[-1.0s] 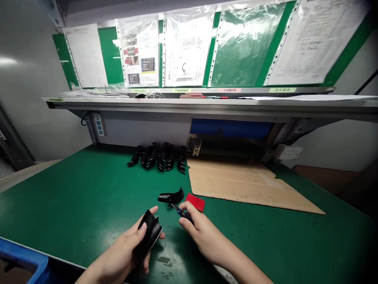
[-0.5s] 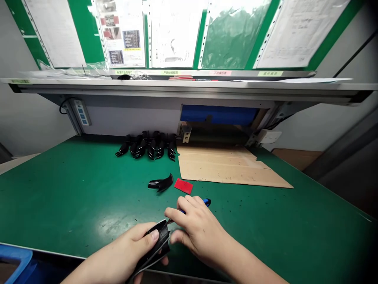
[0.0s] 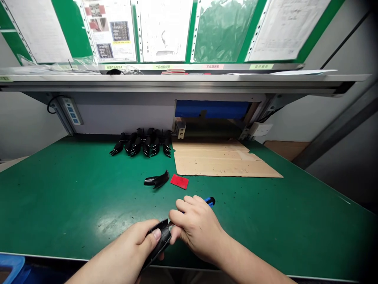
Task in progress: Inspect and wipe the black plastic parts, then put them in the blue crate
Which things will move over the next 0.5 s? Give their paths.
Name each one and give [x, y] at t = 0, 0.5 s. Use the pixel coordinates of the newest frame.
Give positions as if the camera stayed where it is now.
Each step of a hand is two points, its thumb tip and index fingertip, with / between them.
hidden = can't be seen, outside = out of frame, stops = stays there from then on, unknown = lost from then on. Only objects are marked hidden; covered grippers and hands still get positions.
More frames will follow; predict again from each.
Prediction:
curved black plastic part: [157, 241] [155, 232]
left hand: [162, 228]/[166, 237] [157, 217]/[163, 208]
right hand: [166, 227]/[180, 225] [180, 220]/[178, 225]

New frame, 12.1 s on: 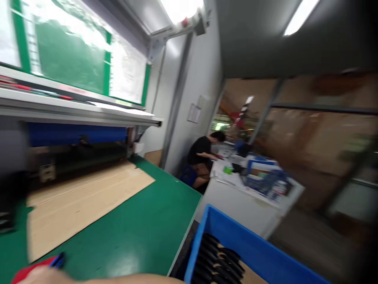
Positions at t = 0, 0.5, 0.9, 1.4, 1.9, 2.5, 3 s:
blue utility knife: hidden outside [36, 260] [42, 266] [31, 273] outside [28, 279]

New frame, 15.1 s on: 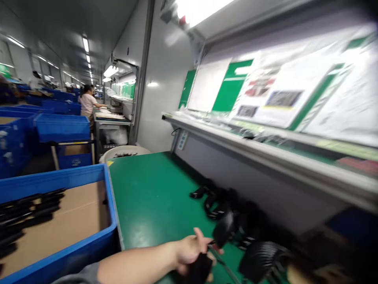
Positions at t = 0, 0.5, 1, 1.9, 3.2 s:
black plastic parts on a sprue: [217, 251] [232, 258] outside outside outside
left hand: [204, 223]/[226, 255] [214, 237]/[232, 250] [221, 254]/[225, 271] outside outside

